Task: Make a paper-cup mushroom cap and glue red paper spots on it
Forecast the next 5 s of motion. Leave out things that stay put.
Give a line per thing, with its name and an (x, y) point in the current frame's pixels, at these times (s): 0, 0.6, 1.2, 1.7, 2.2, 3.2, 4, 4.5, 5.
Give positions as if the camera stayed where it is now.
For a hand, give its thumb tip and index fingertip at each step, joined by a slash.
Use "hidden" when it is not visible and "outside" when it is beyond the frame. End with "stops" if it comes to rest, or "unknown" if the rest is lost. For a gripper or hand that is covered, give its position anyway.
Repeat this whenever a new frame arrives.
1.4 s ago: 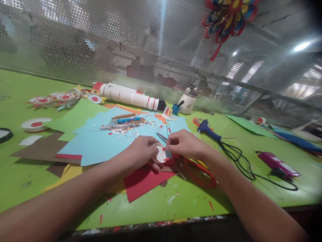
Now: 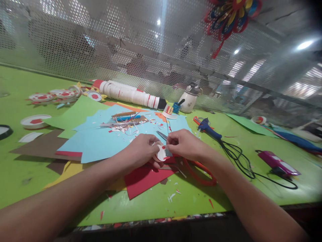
left hand: (159, 150)/(165, 147) (157, 150)/(164, 147) (159, 151)/(165, 148) (162, 147)/(163, 143) (162, 148)/(162, 143) (161, 146)/(162, 141) (160, 150)/(162, 141) (161, 146)/(162, 144) (162, 148)/(163, 150)
right hand: (171, 147)/(169, 151) (173, 138)/(172, 142) (169, 142)/(171, 147) (167, 146)/(168, 151) (167, 148)/(168, 153) (162, 140)/(160, 140) (163, 140)/(162, 134) (160, 155)/(164, 161) (162, 155)/(163, 164)

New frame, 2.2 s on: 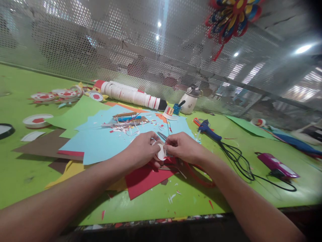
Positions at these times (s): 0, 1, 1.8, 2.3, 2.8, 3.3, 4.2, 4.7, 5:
white paper-cup mushroom cap: (160, 152) (160, 152) (161, 150) (158, 152) (157, 156) (155, 157) stops
left hand: (162, 149)/(163, 144) (162, 147)/(162, 142) (161, 151)/(163, 142) (161, 147)/(163, 144) (163, 149)/(164, 151) (165, 145)/(166, 154) stops
right hand: (167, 149)/(169, 154) (163, 141)/(161, 141) (164, 141)/(163, 135) (161, 155)/(165, 162) (163, 156)/(164, 164) (160, 160)/(161, 167) (165, 158)/(167, 168) (164, 161)/(165, 169) (163, 161)/(166, 169)

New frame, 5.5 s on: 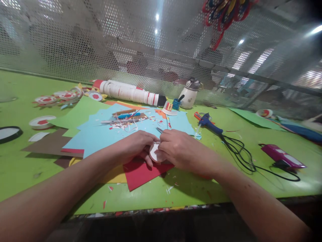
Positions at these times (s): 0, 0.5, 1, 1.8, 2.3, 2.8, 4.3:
white paper-cup mushroom cap: (155, 153) (158, 151) (155, 153) (157, 147) (155, 145) (153, 146) (151, 142)
left hand: (158, 148)/(162, 151) (157, 146)/(164, 144) (160, 147)/(165, 148) (157, 143)/(164, 142) (159, 136)/(160, 138) (163, 136)/(159, 140) (157, 138)/(155, 136)
right hand: (161, 152)/(168, 159) (166, 144)/(162, 149) (159, 151)/(163, 155) (161, 134)/(160, 138) (159, 133)/(157, 136) (160, 134)/(159, 134) (161, 136)/(161, 139)

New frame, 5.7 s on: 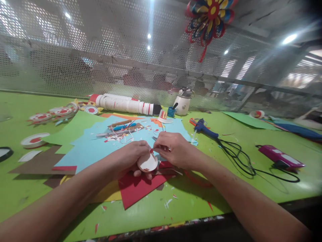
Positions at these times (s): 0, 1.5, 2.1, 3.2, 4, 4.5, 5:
white paper-cup mushroom cap: (148, 162) (144, 150) (144, 152) (144, 155) (144, 157) stops
small red paper spot: (151, 151) (145, 140) (145, 141) (143, 143) stops
blue hot glue gun: (204, 129) (204, 129) (203, 126) (171, 144) (167, 149) (165, 149) (161, 148)
left hand: (153, 154)/(153, 152) (145, 145)/(146, 145) (141, 145)/(146, 145) (137, 146)/(143, 149) (136, 148)/(142, 151) stops
right hand: (157, 149)/(156, 154) (203, 119)/(204, 121) (202, 130)/(206, 128) (171, 151)/(175, 160) (173, 159)/(171, 160) stops

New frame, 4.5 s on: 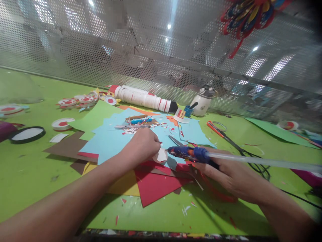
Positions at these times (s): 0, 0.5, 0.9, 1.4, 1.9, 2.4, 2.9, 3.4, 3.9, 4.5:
white paper-cup mushroom cap: (161, 156) (161, 156) (161, 156) (162, 155) (164, 154) (166, 153) (169, 157) (166, 146) (172, 146) (173, 147)
small red paper spot: (161, 143) (161, 143) (161, 143) (161, 142) (163, 141) (166, 142) (170, 145) (174, 142) stops
blue hot glue gun: (195, 155) (195, 153) (195, 153) (204, 143) (233, 126) (226, 133) stops
left hand: (153, 146)/(158, 149) (153, 146)/(158, 149) (153, 146)/(158, 149) (154, 144)/(159, 148) (158, 144)/(163, 148) (161, 146)/(165, 150) (167, 149)/(167, 156) (161, 143)/(166, 146) (172, 142)/(172, 139) (174, 141)/(175, 144)
right hand: (196, 164)/(192, 166) (196, 163)/(190, 163) (196, 162)/(190, 162) (202, 151)/(199, 153) (229, 123)/(231, 123) (217, 125)/(214, 121) (173, 144)/(172, 147) (174, 139)/(178, 143) (177, 136)/(179, 141) (178, 139)/(178, 143)

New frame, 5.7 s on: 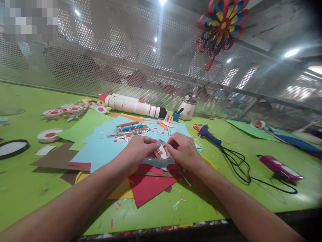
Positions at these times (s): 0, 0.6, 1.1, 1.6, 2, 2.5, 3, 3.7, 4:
white paper-cup mushroom cap: (162, 151) (162, 154) (163, 155) (162, 156) (165, 154) (166, 161) (165, 146) (157, 146) (156, 143)
small red paper spot: (165, 146) (166, 147) (166, 149) (165, 155) (164, 161) (162, 172) hidden hidden hidden
left hand: (163, 146)/(163, 147) (162, 148)/(164, 150) (163, 151)/(164, 151) (164, 150)/(165, 149) (165, 147)/(163, 140) (167, 148)/(167, 136) (152, 123)/(162, 135) (161, 145)/(163, 142) (161, 144)/(160, 139)
right hand: (168, 144)/(169, 148) (166, 150)/(167, 151) (167, 151)/(167, 154) (169, 151)/(168, 155) (178, 130)/(176, 139) (174, 151)/(171, 150) (175, 145)/(171, 136) (164, 147)/(164, 140) (161, 146)/(162, 141)

